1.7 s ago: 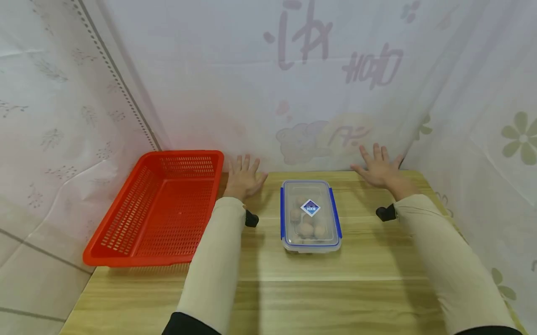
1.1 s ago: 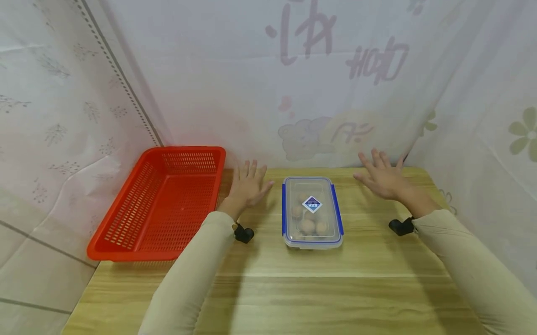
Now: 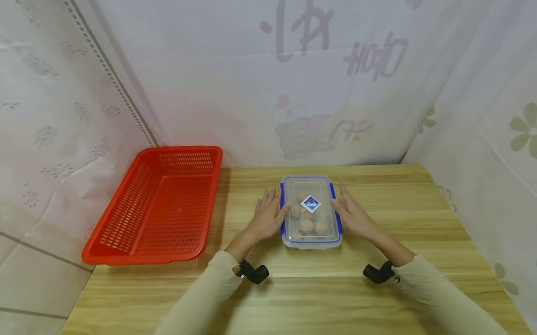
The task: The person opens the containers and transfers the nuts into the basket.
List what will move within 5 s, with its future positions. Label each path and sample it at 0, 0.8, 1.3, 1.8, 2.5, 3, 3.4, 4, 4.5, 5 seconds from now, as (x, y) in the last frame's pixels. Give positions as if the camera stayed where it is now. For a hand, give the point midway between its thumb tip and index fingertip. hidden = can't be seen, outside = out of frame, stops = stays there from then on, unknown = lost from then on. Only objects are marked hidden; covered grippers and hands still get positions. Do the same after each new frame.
left hand: (278, 196) (276, 195) (276, 196) (276, 196) (276, 199) (276, 200) (274, 204) (271, 202) (273, 200) (280, 208)
right hand: (331, 190) (330, 197) (332, 201) (336, 192) (321, 195) (321, 195) (321, 195) (321, 195) (326, 195) (325, 204)

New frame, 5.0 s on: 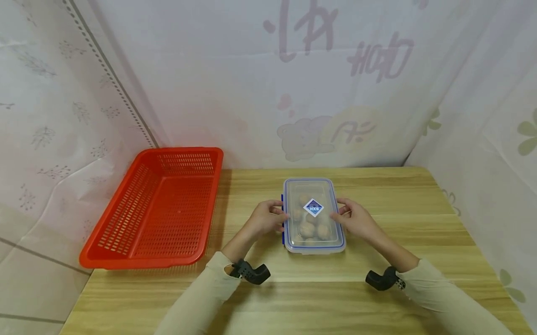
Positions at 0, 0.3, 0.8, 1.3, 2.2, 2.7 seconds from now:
clear plastic lid with blue rim: (313, 212) (314, 212) (314, 209) (314, 199) (326, 177) (322, 173)
left hand: (281, 211) (281, 211) (281, 209) (280, 191) (282, 177) (286, 171)
right hand: (327, 208) (327, 207) (328, 203) (332, 188) (344, 181) (347, 168)

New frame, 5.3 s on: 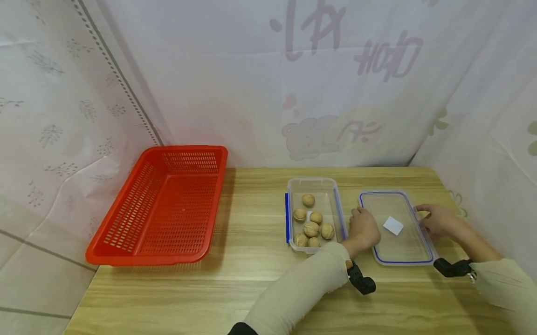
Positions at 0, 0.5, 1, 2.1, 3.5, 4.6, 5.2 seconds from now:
left hand: (361, 220) (361, 223) (371, 217) (339, 175) (307, 190) (306, 198) (308, 196)

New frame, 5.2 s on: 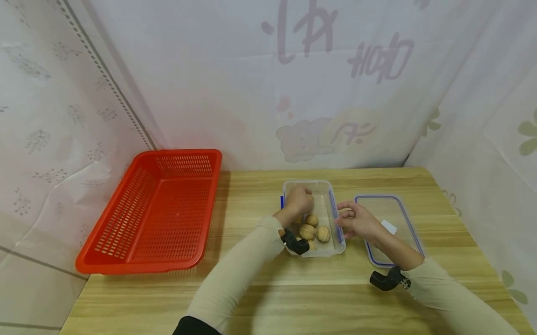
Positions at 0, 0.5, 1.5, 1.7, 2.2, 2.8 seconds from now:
walnut: hidden (311, 191) (300, 163) (288, 153) (247, 138) hidden
left hand: (304, 198) (310, 190) (299, 162) (287, 153) (245, 138) unknown

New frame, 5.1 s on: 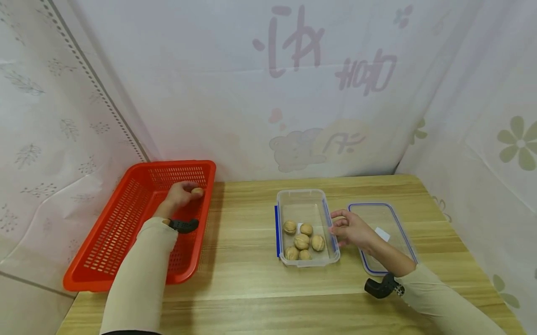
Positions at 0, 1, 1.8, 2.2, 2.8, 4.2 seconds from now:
left hand: (191, 189) (191, 167) (226, 170) (247, 180) (280, 196) (304, 228)

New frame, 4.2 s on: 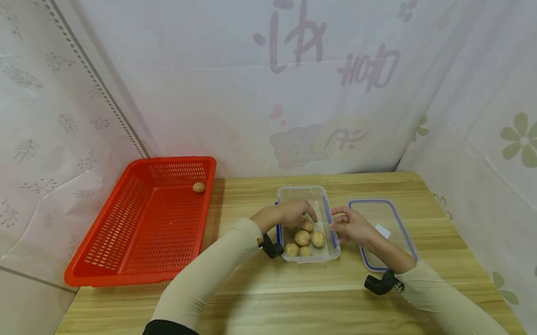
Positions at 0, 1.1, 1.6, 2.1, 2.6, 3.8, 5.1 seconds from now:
walnut: (307, 226) (310, 223) (311, 220) (304, 202) (289, 184) (229, 168) (183, 177)
left hand: (305, 225) (306, 224) (307, 220) (301, 202) (285, 184) (224, 167) (178, 176)

